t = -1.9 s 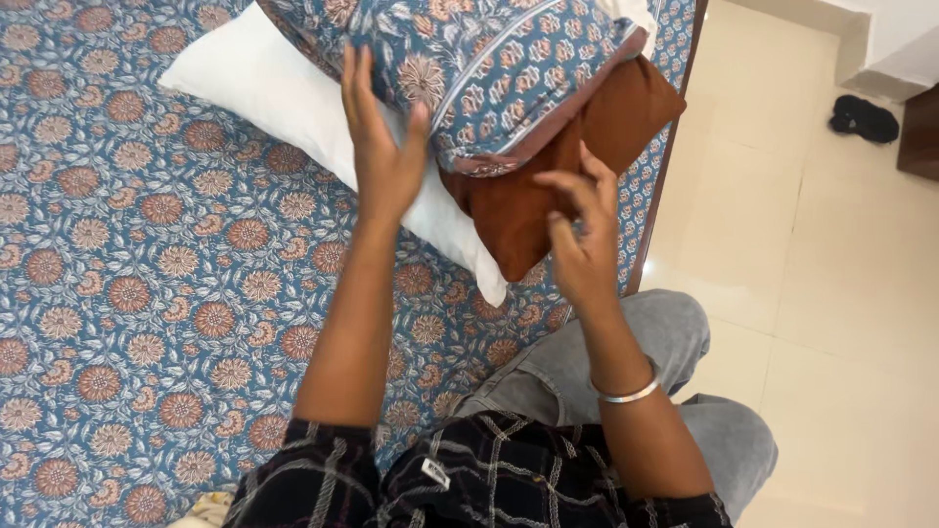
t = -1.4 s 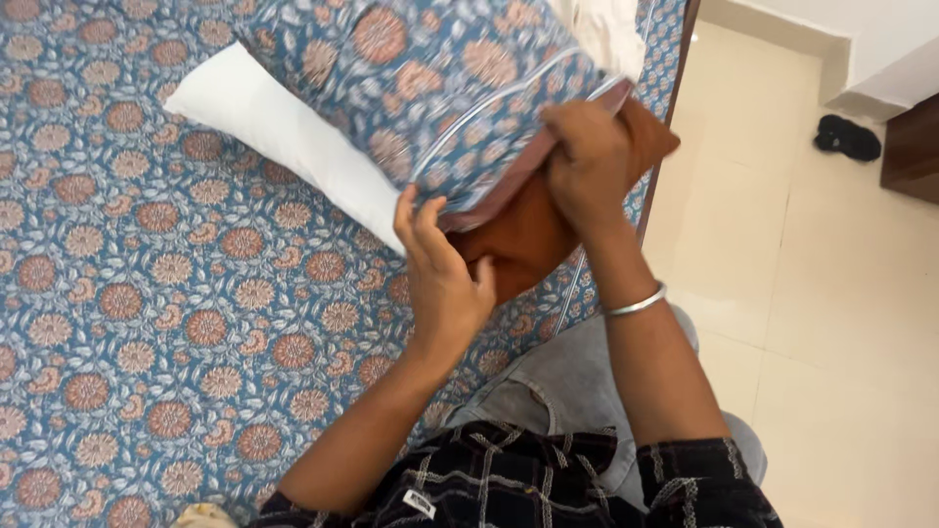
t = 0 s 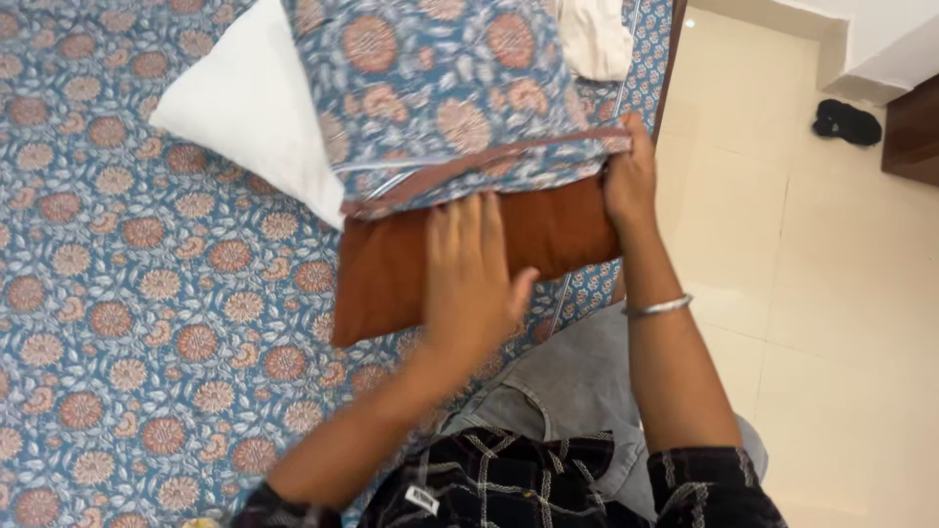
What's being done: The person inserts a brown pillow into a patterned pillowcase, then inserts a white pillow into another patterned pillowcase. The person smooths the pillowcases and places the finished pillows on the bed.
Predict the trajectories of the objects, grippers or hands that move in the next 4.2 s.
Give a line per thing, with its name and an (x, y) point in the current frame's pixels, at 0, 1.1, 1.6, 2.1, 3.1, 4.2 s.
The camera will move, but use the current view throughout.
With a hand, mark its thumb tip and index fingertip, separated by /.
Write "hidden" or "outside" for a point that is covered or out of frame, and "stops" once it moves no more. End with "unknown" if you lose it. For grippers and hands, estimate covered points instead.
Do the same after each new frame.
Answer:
brown pillow: (469, 235) (536, 172) (540, 187) (538, 206) (542, 206) (547, 249)
blue floral pillowcase: (448, 88) (650, 44) (603, 55) (647, 99) (619, 86) (606, 101)
left hand: (530, 275)/(486, 200) (508, 155)/(455, 121) (596, 170)/(620, 102) (568, 190)/(567, 141) (527, 195)/(516, 124) (552, 176)/(550, 165)
right hand: (614, 130)/(607, 112) (621, 116)/(638, 85) (630, 109)/(636, 104) (594, 137)/(597, 138) (591, 155)/(601, 149) (562, 166)/(573, 165)

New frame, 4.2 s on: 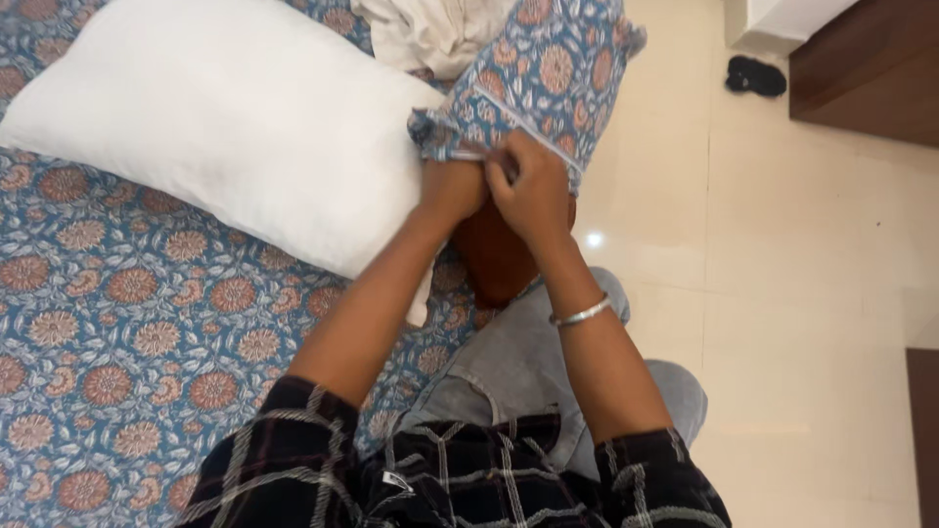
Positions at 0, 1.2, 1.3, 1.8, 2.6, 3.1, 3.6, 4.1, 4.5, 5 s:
brown pillow: (496, 242) (511, 202) (539, 191) (538, 221) (531, 195) (518, 219) (503, 247) (478, 258) (482, 191) (543, 191)
blue floral pillowcase: (536, 88) (567, 74) (592, 56) (659, 99) (673, 111) (569, 121) (604, 116) (542, 138) (476, 88) (527, 79)
left hand: (493, 167)/(491, 154) (395, 169)/(358, 129) (417, 190)/(389, 127) (526, 184)/(510, 147) (587, 225)/(600, 178) (544, 198)/(538, 174) (492, 230)/(478, 177) (443, 162)/(438, 142) (324, 150)/(300, 132) (538, 245)/(470, 213)
right hand: (498, 161)/(509, 159) (641, 176)/(632, 174) (669, 132)/(664, 135) (556, 108)/(566, 107) (604, 146)/(606, 157) (471, 237)/(478, 241) (491, 168)/(505, 180) (515, 259)/(553, 242) (610, 170)/(599, 178) (680, 73)/(686, 35)

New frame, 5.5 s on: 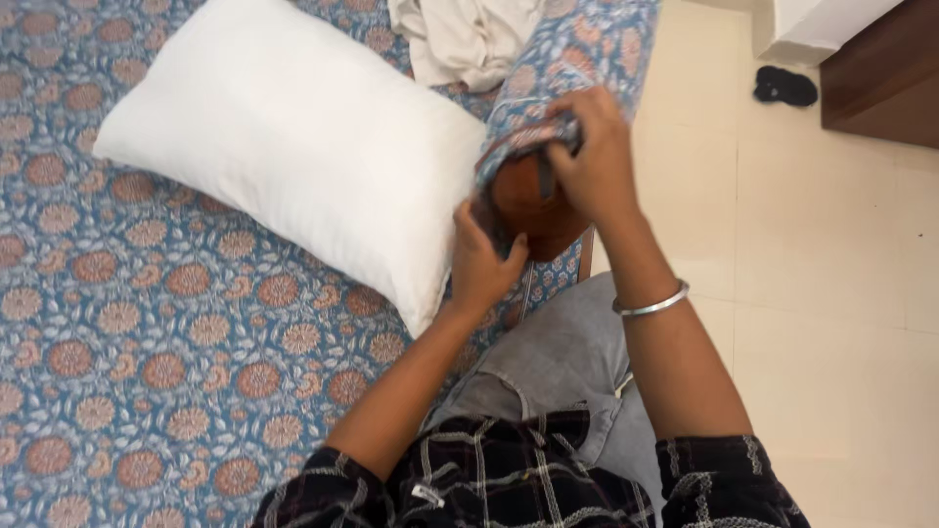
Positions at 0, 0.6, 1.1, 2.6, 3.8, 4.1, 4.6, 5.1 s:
brown pillow: (536, 198) (524, 173) hidden (550, 192) (513, 201) (503, 201) (502, 221) (500, 225)
blue floral pillowcase: (572, 81) (589, 53) (586, 69) (556, 80) (508, 104) (510, 109) (507, 120) (518, 122)
left hand: (523, 229)/(481, 195) (592, 192)/(586, 152) (582, 159)/(578, 134) (443, 181)/(449, 151) (397, 145)/(427, 125) (437, 152)/(413, 154) (443, 166)/(429, 158) (465, 115)/(437, 103)
right hand: (554, 136)/(554, 109) (568, 95)/(555, 89) (508, 180)/(492, 174) (629, 158)/(618, 156) (576, 254)/(578, 267) (561, 260)/(560, 263) (574, 263)/(570, 265) (610, 258)/(586, 267)

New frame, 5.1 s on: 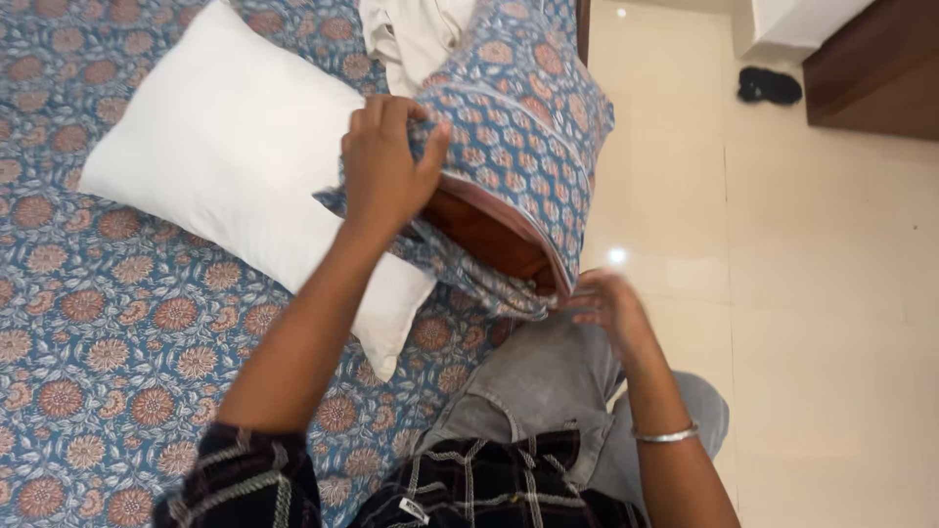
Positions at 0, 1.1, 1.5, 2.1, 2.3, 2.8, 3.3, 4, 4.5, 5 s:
brown pillow: (491, 239) (312, 342) (240, 383) stops
blue floral pillowcase: (506, 139) (61, 248) (60, 291) (183, 328) stops
white pillow: (257, 169) (257, 169) (259, 187) (300, 177) (319, 166) (351, 171) (378, 147) (371, 119) stops
blue floral pillowcase: hidden hidden hidden hidden hidden hidden (458, 423) (458, 423) (458, 423) (434, 395)
left hand: (450, 128)/(420, 114) (100, 405)/(45, 381) (100, 389)/(2, 415) (397, 264)/(308, 243) (421, 297)/(331, 260) (438, 269)/(368, 246) (489, 278)/(434, 278) outside (486, 452)/(453, 454) (427, 381)/(416, 379)
right hand: (607, 270)/(583, 278) (283, 297)/(301, 236) (381, 294)/(361, 216) (480, 234)/(517, 191) (490, 212)/(528, 164) (489, 240)/(478, 155) (599, 172)/(572, 173) (749, 336)/(699, 341) (637, 352)/(598, 359) (623, 309)/(592, 315)

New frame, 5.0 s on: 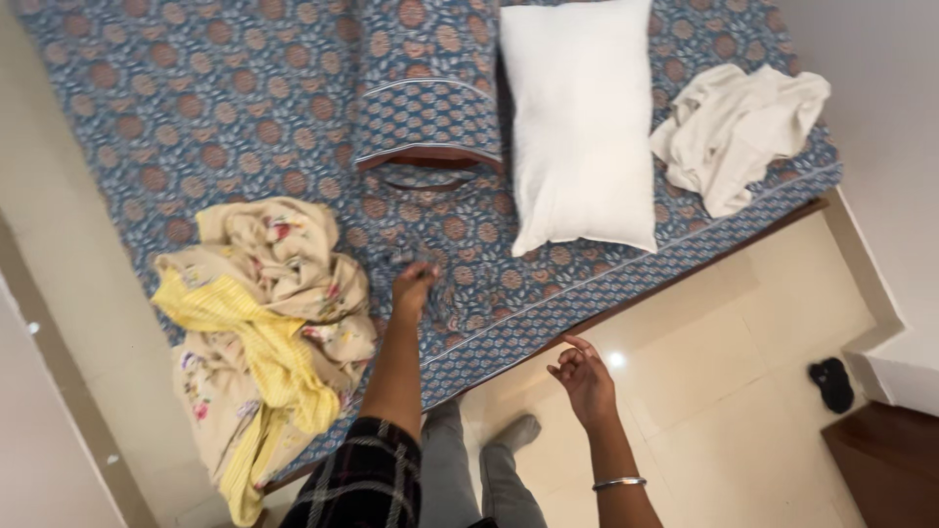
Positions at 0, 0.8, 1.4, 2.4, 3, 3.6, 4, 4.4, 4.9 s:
white pillow: (580, 125) (580, 125) (580, 125) (580, 125) (580, 125) (580, 125) (580, 125) (580, 125) (530, 95)
blue floral pillowcase: (436, 279) (524, 189) (519, 196) (546, 203) (684, 127) (660, 117) (619, 133) (593, 157) (589, 156)
left hand: (444, 268)/(437, 261) (529, 237)/(558, 192) (526, 235)/(541, 212) (541, 112)/(574, 69) outside (608, 53)/(604, 69) (574, 76)/(585, 60) (532, 79)/(533, 55) (505, 81)/(512, 82)
right hand: (587, 353)/(567, 339) (653, 313)/(633, 298) (585, 234)/(581, 236) (569, 249)/(579, 261) (762, 297)/(768, 292) (601, 208)/(620, 210) (570, 201)/(578, 193) (588, 208)/(609, 203) (623, 189)/(627, 186)

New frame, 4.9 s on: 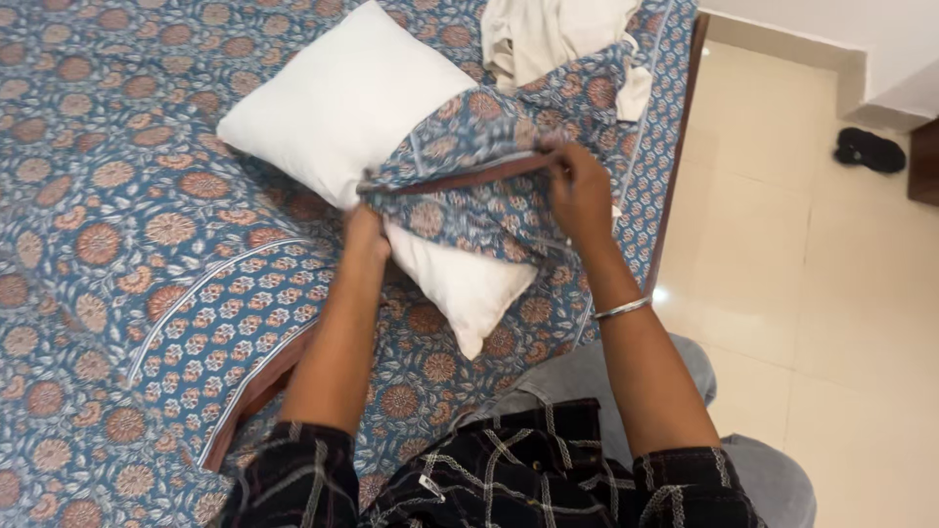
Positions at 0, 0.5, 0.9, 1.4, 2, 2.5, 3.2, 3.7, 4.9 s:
white pillow: (396, 161) (393, 202) (388, 252) (383, 254) (428, 224) (368, 209) (420, 214) (420, 214) (443, 177)
blue floral pillowcase: (499, 169) (542, 188) (578, 184) (591, 179) (584, 129) (579, 177) (628, 200) (704, 174) (655, 193)
right hand: (558, 165)/(559, 160) (589, 171)/(615, 172) (618, 156)/(618, 184) (662, 155)/(636, 156) (601, 223)/(616, 213) (538, 271)/(546, 264) (698, 214)/(708, 219) (745, 232)/(730, 256) (591, 251)/(602, 255)

